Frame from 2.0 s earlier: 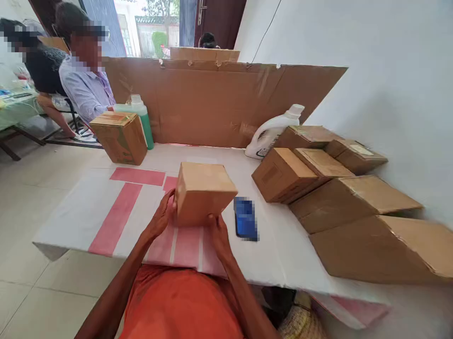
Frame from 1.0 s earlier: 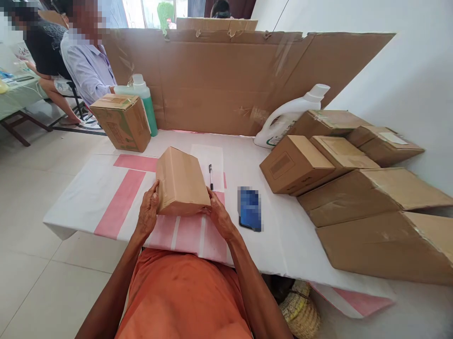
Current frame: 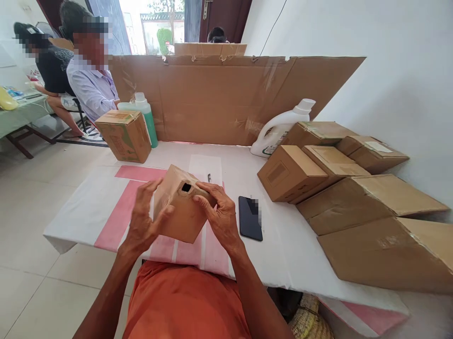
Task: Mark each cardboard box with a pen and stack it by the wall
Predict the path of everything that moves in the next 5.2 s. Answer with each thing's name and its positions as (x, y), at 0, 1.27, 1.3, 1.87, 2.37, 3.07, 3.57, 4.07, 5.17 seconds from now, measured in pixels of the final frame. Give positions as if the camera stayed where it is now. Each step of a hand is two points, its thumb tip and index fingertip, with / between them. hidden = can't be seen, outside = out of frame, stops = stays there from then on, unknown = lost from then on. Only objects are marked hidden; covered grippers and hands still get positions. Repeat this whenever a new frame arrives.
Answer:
cardboard box with a small square corner hole: (181, 204) (217, 225) (218, 224) (218, 220) (216, 219) (220, 220) (217, 217) stops
black and clear pen: (209, 178) (209, 178) (209, 178) (209, 178) (239, 173) (267, 202) (258, 202) (268, 195) (235, 187)
left hand: (169, 205)/(161, 182) (203, 187)/(207, 185) (202, 186)/(206, 185) (200, 192)/(204, 191) (199, 188)/(204, 187) (218, 213)/(211, 187) (216, 211)/(208, 184) (211, 208)/(205, 183) (210, 208)/(203, 183)
right hand: (196, 193)/(194, 185) (219, 187)/(217, 185) (224, 185)/(221, 182) (212, 186)/(215, 183) (231, 168)/(229, 176) (243, 195)/(236, 198) (223, 197)/(221, 201) (231, 193)/(231, 203) (240, 214)/(254, 213)

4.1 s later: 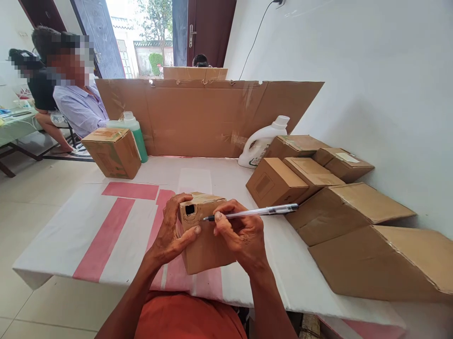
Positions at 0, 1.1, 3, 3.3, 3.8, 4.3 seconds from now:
cardboard box with a small square corner hole: (205, 235) (205, 234) (201, 229) (196, 231) (194, 218) (192, 196)
black and clear pen: (251, 212) (221, 202) stops
black smartphone: hidden (239, 227) (202, 245) (262, 236) (245, 242) (246, 248)
left hand: (197, 226)/(191, 200) (196, 227)/(189, 200) (191, 224)/(191, 206) (187, 223)/(184, 196) (183, 208)/(181, 191) (170, 183)/(184, 187)
right hand: (215, 211)/(216, 221) (231, 229)/(245, 227) (240, 244)/(188, 244) (286, 235)/(248, 234) (252, 238)/(252, 255) (191, 238)/(209, 211)

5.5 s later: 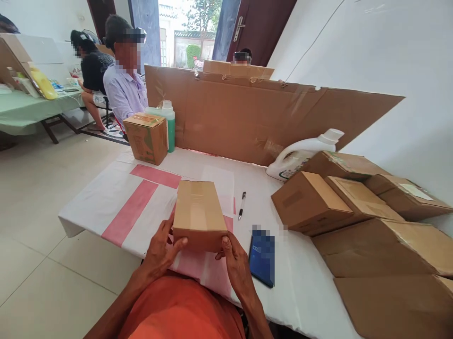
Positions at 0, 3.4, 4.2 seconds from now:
cardboard box with a small square corner hole: (200, 216) (135, 150) (135, 150)
cardboard box with a torn, scribbled corner: (396, 309) (257, 231) (205, 210)
left hand: (186, 238)/(180, 217) (253, 283)/(256, 227) (186, 222)/(180, 195)
right hand: (222, 235)/(214, 228) (252, 224)/(239, 225) (239, 224)/(226, 209)

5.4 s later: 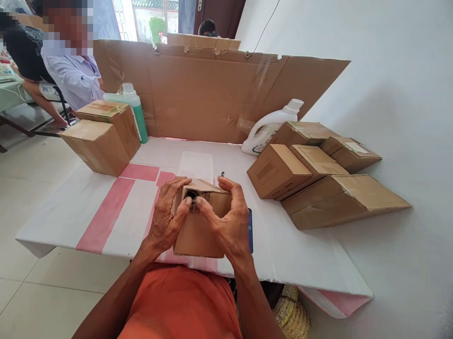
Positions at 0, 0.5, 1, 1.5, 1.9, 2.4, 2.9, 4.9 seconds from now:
cardboard box with a torn, scribbled corner: (202, 218) (169, 219) (176, 211) (183, 212) (185, 218) (184, 220) (185, 219) (178, 196)
black and clear pen: (222, 175) (222, 175) (222, 175) (264, 181) (226, 196) (222, 200) (226, 202) (214, 193)
left hand: (187, 197)/(190, 181) (159, 184)/(159, 178) (163, 182)/(162, 175) (177, 189)/(173, 175) (181, 207)/(172, 169) (181, 206)/(175, 172) (180, 206)/(174, 172) (158, 197)/(163, 207)
right hand: (202, 196)/(214, 182) (163, 185)/(171, 179) (219, 187)/(222, 191) (235, 172)/(231, 176) (190, 187)/(184, 189) (183, 193)/(184, 196) (189, 193)/(191, 203) (193, 214)/(190, 211)

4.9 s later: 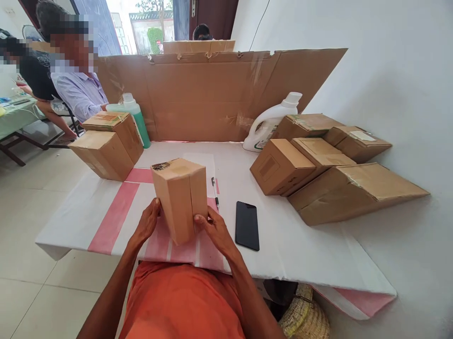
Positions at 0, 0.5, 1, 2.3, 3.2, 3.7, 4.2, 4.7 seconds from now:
cardboard box with a torn, scribbled corner: (180, 198) (174, 193) (179, 207) hidden (170, 220) (187, 214) (185, 200) (196, 198)
black smartphone: (247, 225) (247, 225) (247, 225) (181, 217) (197, 228) (252, 219) (252, 224) (255, 223)
left hand: (161, 200)/(167, 209) (134, 196)/(160, 189) unknown
right hand: (194, 214)/(192, 212) (189, 222)/(193, 208) (192, 230)/(190, 225) (189, 228)/(174, 220) (229, 230)/(189, 226) (258, 209)/(248, 217) (254, 220)/(267, 217) (216, 209)/(217, 197)

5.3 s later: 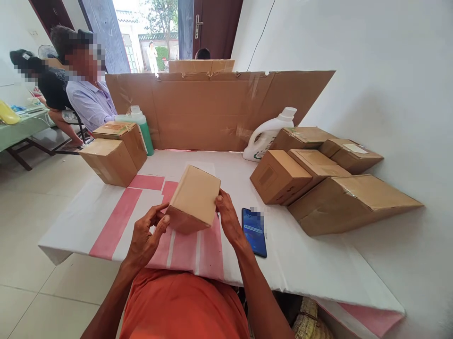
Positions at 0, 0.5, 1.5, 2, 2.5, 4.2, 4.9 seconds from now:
cardboard box with a torn, scribbled corner: (193, 200) (158, 193) (100, 183) (117, 185) stops
taped long cardboard box: (350, 203) (350, 203) (350, 203) (350, 203) (350, 203) (200, 194) (209, 194)
right hand: (219, 193)/(209, 184) (185, 253)/(208, 221) (116, 212)/(119, 195) (370, 236)/(369, 233) (425, 228)/(372, 215) (215, 206)/(204, 196) unknown

